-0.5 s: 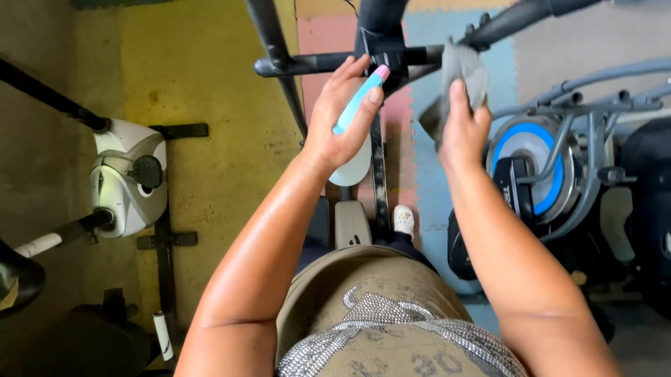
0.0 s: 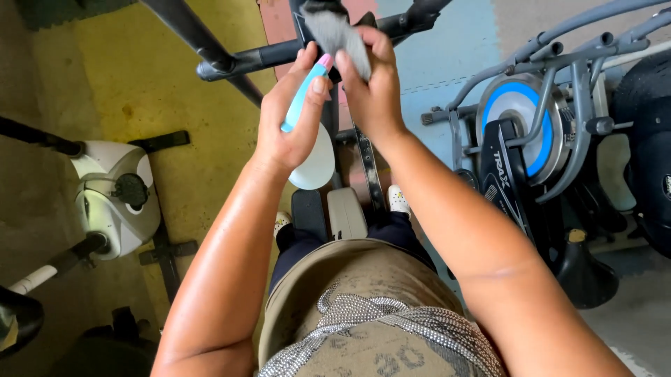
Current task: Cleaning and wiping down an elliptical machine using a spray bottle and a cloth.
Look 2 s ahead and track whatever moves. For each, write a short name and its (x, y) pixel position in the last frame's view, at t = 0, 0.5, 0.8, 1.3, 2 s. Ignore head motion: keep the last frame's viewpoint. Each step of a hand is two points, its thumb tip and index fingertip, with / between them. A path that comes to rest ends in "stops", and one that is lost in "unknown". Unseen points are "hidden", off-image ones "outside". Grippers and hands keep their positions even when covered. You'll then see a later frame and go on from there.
gray cloth: (338, 38) (359, 22) (333, 30) (334, 20) (315, 25)
left hand: (322, 85)/(319, 56) (324, 72)/(329, 83) (327, 74)/(329, 72) (322, 69)/(326, 58) (321, 74)/(325, 84)
right hand: (345, 52)/(349, 38) (361, 17)/(349, 12) (342, 44)/(346, 25) (343, 51)/(347, 27) (337, 47)/(332, 19)

